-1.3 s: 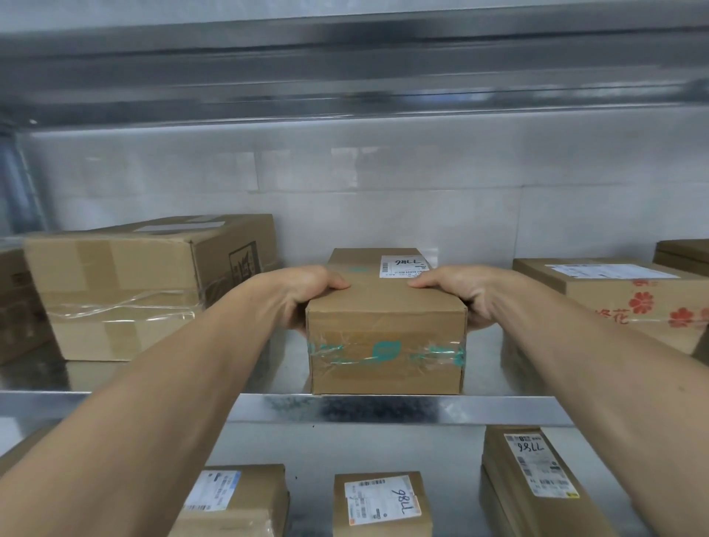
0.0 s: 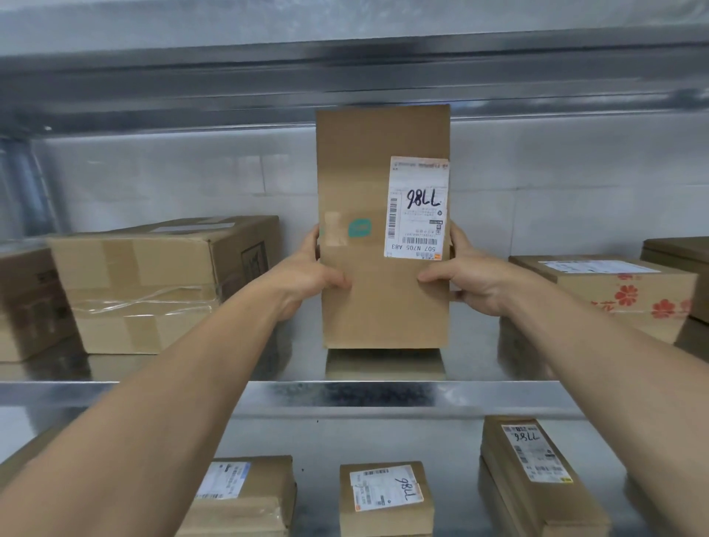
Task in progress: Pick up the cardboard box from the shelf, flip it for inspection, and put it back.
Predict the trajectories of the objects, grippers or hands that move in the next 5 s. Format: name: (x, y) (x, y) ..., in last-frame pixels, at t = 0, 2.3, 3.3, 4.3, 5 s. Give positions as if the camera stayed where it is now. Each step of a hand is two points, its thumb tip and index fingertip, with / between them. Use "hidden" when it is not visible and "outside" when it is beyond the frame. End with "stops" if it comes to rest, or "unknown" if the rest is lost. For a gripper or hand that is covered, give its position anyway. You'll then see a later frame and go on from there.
long cardboard box with teal-printed tape: (384, 229) (386, 230) (391, 288) (394, 317) (394, 316)
left hand: (346, 286)/(334, 230) (327, 121)/(329, 120) (315, 227)/(344, 254) (359, 286)/(356, 296) (345, 273)/(342, 301)
right hand: (418, 279)/(430, 223) (428, 112)/(430, 116) (465, 211)/(419, 245) (415, 287)/(415, 302) (421, 285)/(419, 295)

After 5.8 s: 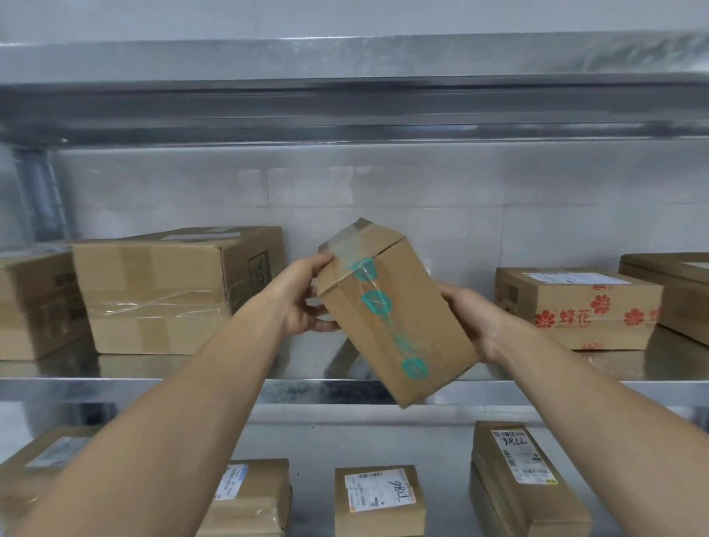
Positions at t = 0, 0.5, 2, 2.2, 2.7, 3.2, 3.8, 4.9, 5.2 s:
long cardboard box with teal-printed tape: (397, 312) (384, 314) (395, 318) (395, 303) (396, 231) (383, 260) (392, 256) (399, 254) (400, 253)
left hand: (339, 258)/(342, 275) (357, 244)/(361, 273) (373, 253)/(372, 275) (376, 239)/(374, 262) (370, 254)/(358, 213) (333, 162)/(354, 213) (364, 134)/(356, 171) (367, 154)/(363, 165) (367, 128)/(365, 179)
right hand: (419, 286)/(406, 304) (421, 287)/(421, 297) (396, 253)/(397, 270) (397, 237)/(391, 258) (409, 239)/(422, 203) (457, 155)/(435, 196) (406, 124)/(404, 169) (418, 139)/(423, 151) (421, 136)/(426, 154)

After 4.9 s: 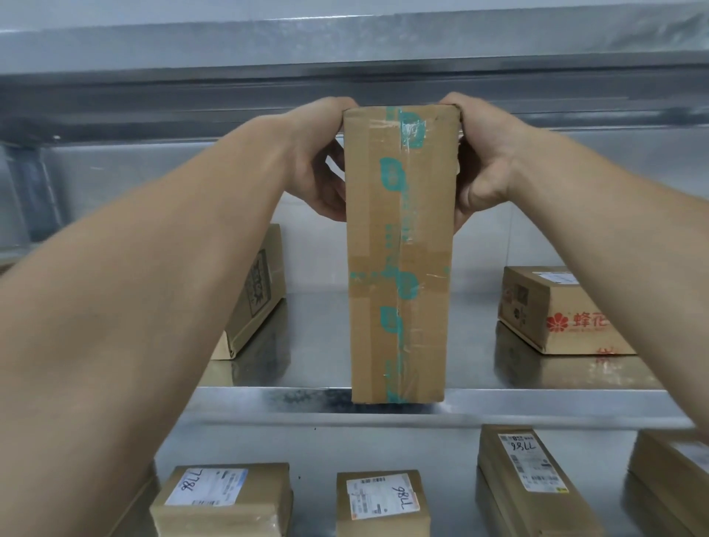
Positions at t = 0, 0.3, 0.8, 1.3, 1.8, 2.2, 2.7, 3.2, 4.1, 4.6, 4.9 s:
long cardboard box with teal-printed tape: (400, 255) (401, 253) (410, 249) (403, 289) (390, 317) (389, 322) (386, 322) (378, 308) stops
left hand: (366, 146)/(361, 158) (365, 118)/(364, 173) (328, 283)/(326, 319) (308, 287)/(310, 300) (300, 290)/(306, 296) (296, 286)/(296, 301) (294, 281)/(301, 289) (297, 278)/(305, 284) (348, 239)/(347, 226) (484, 239)/(478, 235) (533, 250)/(527, 252)
right hand: (420, 129)/(427, 142) (424, 125)/(429, 146) (488, 158)/(475, 156) (514, 224)/(495, 244) (486, 284)/(475, 292) (497, 268)/(492, 290) (482, 280)/(480, 291) (469, 265)/(461, 290) (486, 251)/(483, 269) (589, 215)/(573, 239) (669, 232)/(645, 253)

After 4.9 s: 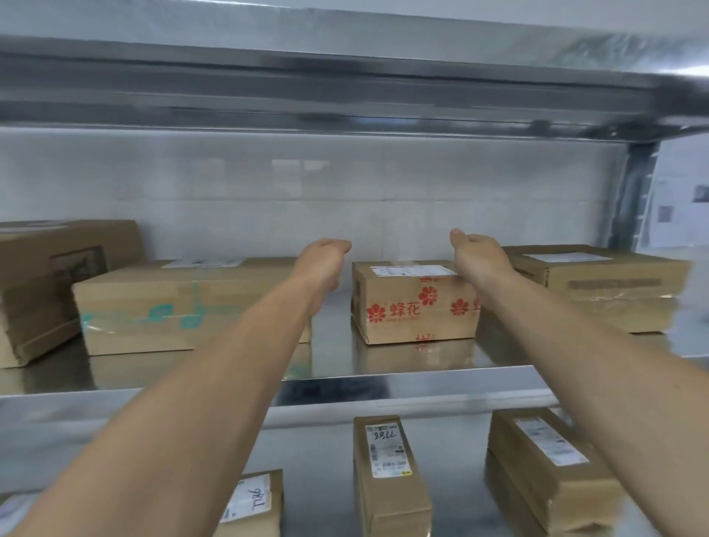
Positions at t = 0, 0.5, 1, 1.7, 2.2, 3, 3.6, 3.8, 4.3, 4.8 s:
small cardboard box with red flower tape: (417, 302) (423, 303) (416, 305) (419, 305) (427, 277) (424, 292) (423, 299) (422, 298) (421, 279) (424, 276)
left hand: (346, 243)/(347, 245) (356, 267)/(348, 277) (357, 270)/(369, 288) (358, 274)/(375, 289) (361, 265)/(374, 268) (357, 251)/(376, 261) (355, 253)/(375, 265) (354, 253)/(376, 267) (352, 253)/(370, 265) (346, 248)/(365, 259)
right hand: (460, 227)/(452, 246) (481, 262)/(470, 279) (467, 269)/(452, 290) (463, 268)/(455, 290) (481, 271)/(471, 272) (489, 250)/(467, 263) (475, 248)/(455, 267) (472, 249)/(456, 269) (482, 248)/(470, 255) (494, 241)/(480, 250)

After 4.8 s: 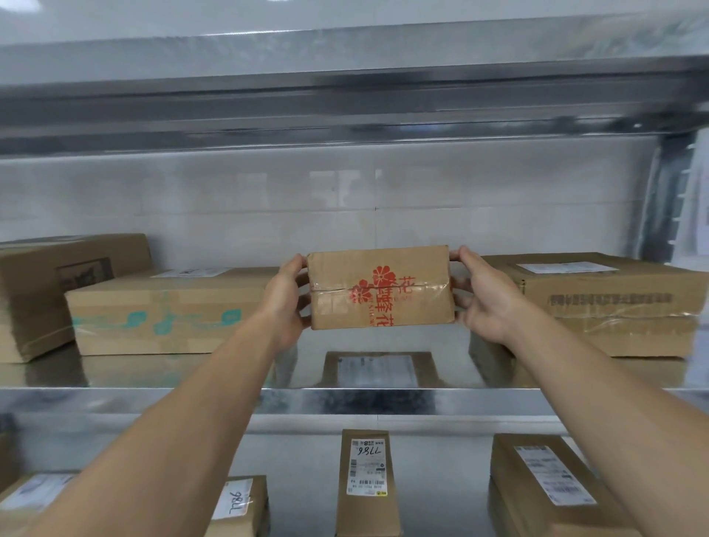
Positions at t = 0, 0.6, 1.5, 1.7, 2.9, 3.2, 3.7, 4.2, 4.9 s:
small cardboard box with red flower tape: (381, 288) (382, 302) (384, 286) (385, 288) (382, 264) (397, 266) (391, 293) (391, 301) (387, 281)
left hand: (303, 259)/(321, 270) (315, 270)/(327, 276) (322, 261)/(336, 253) (334, 244)/(340, 259) (341, 244)/(365, 264) (349, 245)/(361, 257) (348, 257)/(371, 270) (349, 265)/(371, 279) (337, 246)/(346, 259)
right hand: (459, 251)/(442, 260) (442, 260)/(432, 275) (441, 302)/(425, 280) (422, 281)/(403, 292) (418, 273)/(406, 276) (424, 275)/(406, 275) (424, 254)/(403, 267) (419, 262)/(406, 273) (429, 253)/(412, 259)

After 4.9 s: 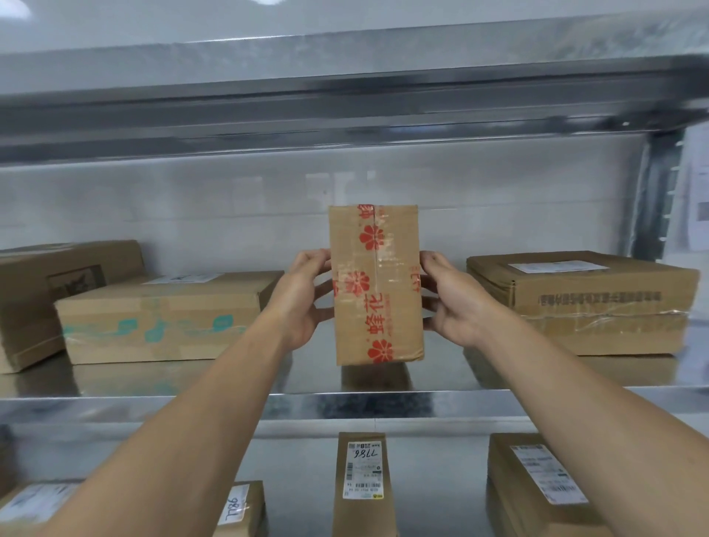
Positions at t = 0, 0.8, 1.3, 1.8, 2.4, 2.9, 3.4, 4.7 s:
small cardboard box with red flower tape: (377, 285) (378, 288) (385, 264) (380, 300) (382, 327) (381, 329) (381, 330) (381, 308)
left hand: (327, 250)/(336, 263) (336, 245)/(341, 265) (330, 275)/(340, 263) (327, 270)/(334, 279) (344, 289)/(349, 305) (355, 295)/(352, 314) (355, 299)/(354, 316) (333, 227)/(339, 271)
right hand: (418, 256)/(402, 262) (406, 255)/(394, 259) (441, 252)/(445, 242) (422, 258)/(400, 279) (405, 284)/(399, 304) (394, 300)/(407, 322) (396, 300)/(402, 319) (417, 225)/(420, 258)

